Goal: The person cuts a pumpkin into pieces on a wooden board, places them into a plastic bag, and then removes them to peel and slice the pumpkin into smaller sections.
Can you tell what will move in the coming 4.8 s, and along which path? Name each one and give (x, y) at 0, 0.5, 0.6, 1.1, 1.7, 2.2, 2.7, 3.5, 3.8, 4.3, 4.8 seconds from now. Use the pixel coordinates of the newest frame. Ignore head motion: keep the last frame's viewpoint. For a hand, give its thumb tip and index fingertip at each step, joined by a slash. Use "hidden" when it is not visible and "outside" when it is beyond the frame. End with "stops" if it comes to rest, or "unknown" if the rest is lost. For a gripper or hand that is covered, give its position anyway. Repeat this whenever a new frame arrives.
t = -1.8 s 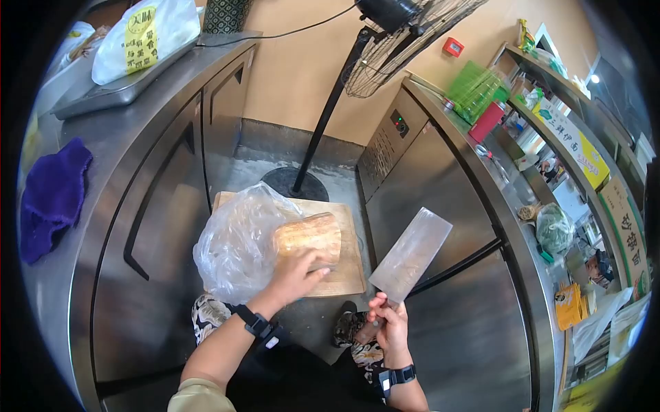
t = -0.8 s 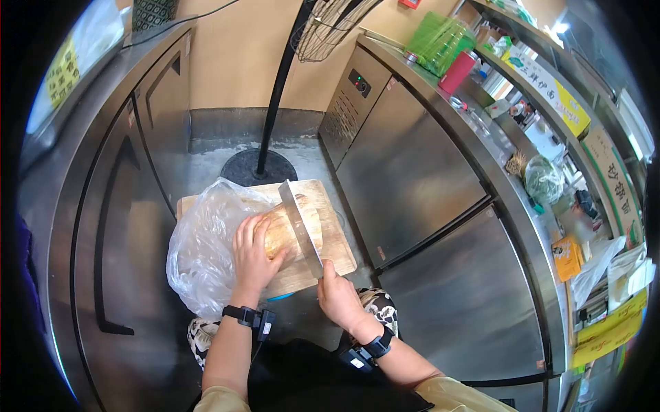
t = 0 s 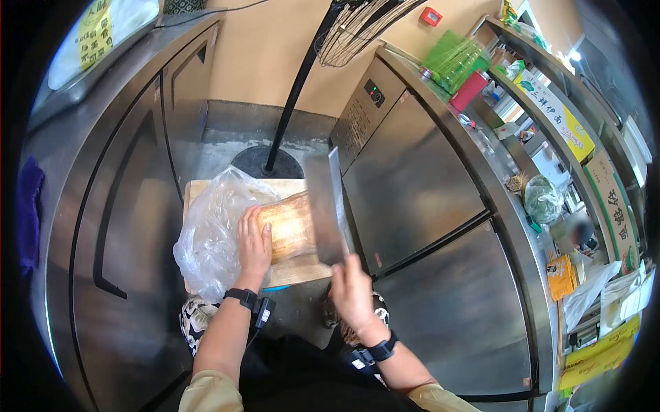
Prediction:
steel cleaver with wooden handle: (327, 211) (298, 218) (297, 216) (298, 217) (306, 225) (299, 208) (302, 215) (296, 199) (294, 200) (295, 203) (301, 209)
left hand: (266, 226)/(258, 209) (267, 226)/(261, 210) (267, 223)/(260, 207) (269, 226)/(262, 209) (315, 173)/(314, 164) (300, 166)/(299, 167) (301, 162)/(303, 164) (286, 215)/(264, 189) (284, 215)/(265, 194) (289, 215)/(282, 198) (292, 219)/(286, 202)
right hand: (335, 267)/(342, 263) (307, 268)/(316, 256) (308, 264)/(317, 253) (307, 266)/(316, 254) (315, 267)/(317, 253) (316, 249)/(317, 237) (310, 259)/(318, 248) (307, 250)/(316, 243) (307, 253)/(315, 246) (309, 253)/(318, 248) (312, 253)/(322, 250)

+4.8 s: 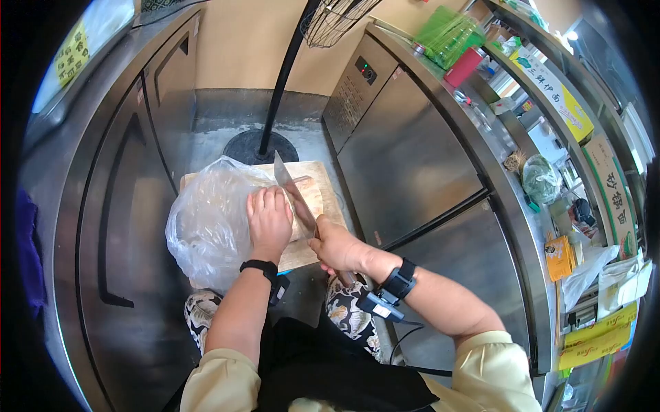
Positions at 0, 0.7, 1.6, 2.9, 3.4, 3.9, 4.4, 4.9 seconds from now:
steel cleaver with wooden handle: (295, 198) (305, 226) (300, 215) (285, 176) (281, 183) (282, 185) (288, 209) (286, 210)
large rounded pumpkin piece: (284, 211) (280, 228) (280, 228) (261, 202) (264, 202) (263, 198) (269, 222) (269, 222)
left hand: (288, 206)/(281, 190) (310, 165)/(309, 160) (302, 171)/(303, 165) (266, 169)/(260, 167) (264, 168)/(258, 170) (262, 163)/(254, 171) (284, 175)/(282, 162) (289, 178)/(280, 173)
right hand: (310, 241)/(319, 237) (326, 282)/(335, 273) (314, 262)/(321, 254) (308, 201)/(305, 195) (304, 207)/(302, 197) (302, 224)/(306, 212) (330, 246)/(323, 237) (319, 254)/(317, 246)

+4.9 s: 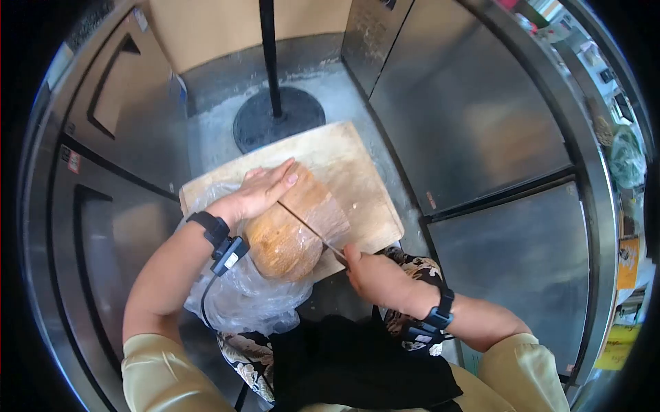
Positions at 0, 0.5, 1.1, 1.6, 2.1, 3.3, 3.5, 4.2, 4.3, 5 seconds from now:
steel cleaver with wooden handle: (303, 222) (302, 221) (304, 215) (296, 202) (289, 214) (350, 188) stops
clear plastic bag: (242, 288) (242, 288) (242, 288) (242, 288) (242, 288) (240, 275) (240, 272) (228, 273) (222, 277) (235, 279)
large rounded pumpkin piece: (286, 237) (288, 237) (282, 231) (286, 231) (272, 241) (251, 257) (251, 254) (228, 259) (227, 260) (256, 277)
left hand: (297, 177)/(289, 160) (301, 223)/(267, 194) (287, 209)/(264, 193) (294, 207)/(271, 189) (267, 228)/(243, 210) (247, 270)/(215, 258) (248, 270)/(218, 261) (209, 278)/(213, 264) (209, 278)/(209, 265) (207, 313)/(199, 298)
right hand: (358, 271)/(354, 259) (350, 265)/(350, 252) (342, 273)/(345, 261) (339, 258)/(340, 246) (340, 272)/(343, 257) (359, 252)/(364, 238) (335, 263)/(335, 256) (260, 269)/(254, 267) (248, 294)/(246, 297) (291, 255)/(281, 241)

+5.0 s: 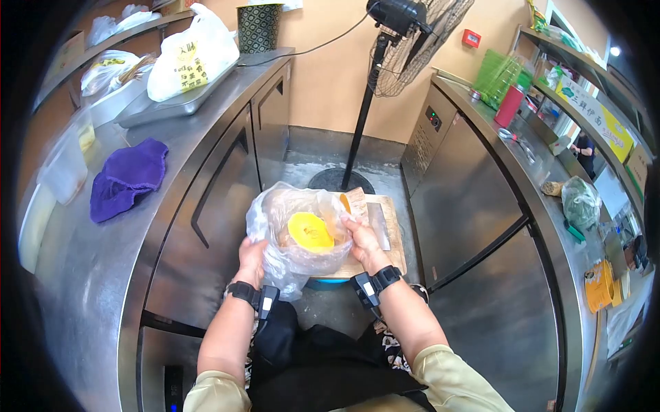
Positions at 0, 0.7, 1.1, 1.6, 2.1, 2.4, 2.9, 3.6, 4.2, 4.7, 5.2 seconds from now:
clear plastic bag: (296, 232) (320, 201) (315, 201) (332, 224) (390, 223) (368, 253) (305, 220) (296, 277) (356, 258) (354, 265) (332, 265)
large rounded pumpkin piece: (309, 236) (315, 256) (330, 260) (339, 291) (339, 295) (339, 297) hidden hidden (307, 252) (314, 234) (317, 234)
left hand: (266, 240)/(265, 232) (285, 145)/(286, 144) (302, 150)/(307, 149) (345, 239)/(333, 191) (398, 257)/(408, 243) (382, 245)/(383, 204) (315, 231)/(309, 215) (291, 226)/(321, 235) (315, 238)/(320, 242) (332, 250)/(327, 253) (317, 252)/(313, 245)
right hand: (342, 218)/(338, 214) (396, 167)/(391, 167) (344, 171)/(342, 182) (334, 128)/(334, 144) (363, 311)/(395, 254) (361, 228)/(362, 213) (307, 207)/(306, 198) (291, 252)/(285, 235) (356, 259)/(360, 243) (357, 269)/(363, 258) (349, 275)/(349, 269)

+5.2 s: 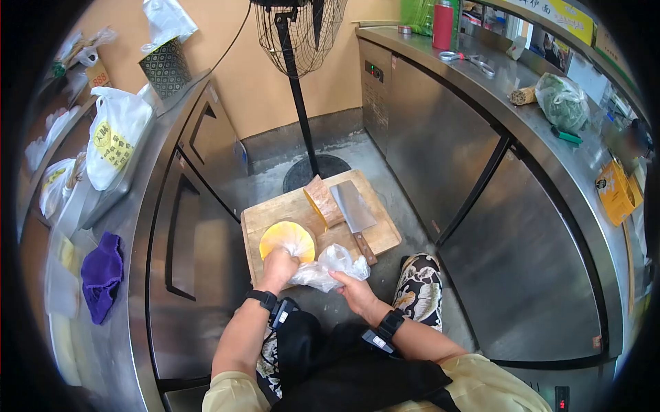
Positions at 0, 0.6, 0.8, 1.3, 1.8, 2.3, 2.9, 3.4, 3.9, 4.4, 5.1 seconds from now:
clear plastic bag: (320, 264) (314, 246) (310, 245) (281, 246) (285, 266) (290, 256) (302, 264) (309, 268) (312, 262) (318, 260) (319, 251)
large rounded pumpkin piece: (287, 244) (303, 242) (297, 244) (308, 251) (298, 253) (296, 249) (308, 249) (312, 251) (308, 248) (316, 247) (317, 243)
left hand: (297, 260)/(291, 253) (281, 249)/(278, 242) (291, 259)/(288, 247) (286, 259)/(288, 251) (276, 261)/(278, 245) (277, 261)/(275, 255) (295, 271)/(286, 262) (303, 272)/(302, 266) (309, 274)/(312, 269) (326, 281)/(321, 265) (314, 268)/(311, 255)
right hand: (331, 274)/(331, 265) (319, 244)/(321, 244) (314, 243)/(316, 241) (279, 243)/(281, 232) (279, 256)/(282, 248) (292, 288)/(282, 271) (313, 292)/(309, 285) (311, 302)/(315, 286) (312, 276)/(315, 276) (325, 276)/(330, 271) (320, 277)/(322, 274)

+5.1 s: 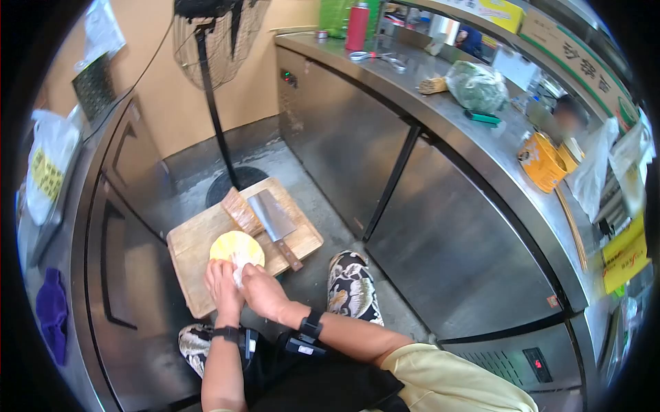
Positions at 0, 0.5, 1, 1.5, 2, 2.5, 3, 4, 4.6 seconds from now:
clear plastic bag: (239, 262) (222, 272) (232, 276) (242, 285) (181, 283) hidden hidden hidden hidden
large rounded pumpkin piece: (236, 253) (222, 260) (226, 260) (234, 266) (151, 259) hidden hidden hidden hidden
left hand: (240, 279)/(234, 267) (216, 286)/(212, 269) (213, 275)/(214, 272) (216, 284)/(209, 271) (179, 305)/(182, 289) (191, 330)/(192, 315) (191, 327)/(193, 311) (236, 282)/(236, 272) (178, 315)/(167, 294)
right hand: (245, 287)/(247, 284) (256, 269)/(260, 269) (238, 267)/(250, 257) (247, 274)/(246, 258) (177, 271)/(169, 271) unknown

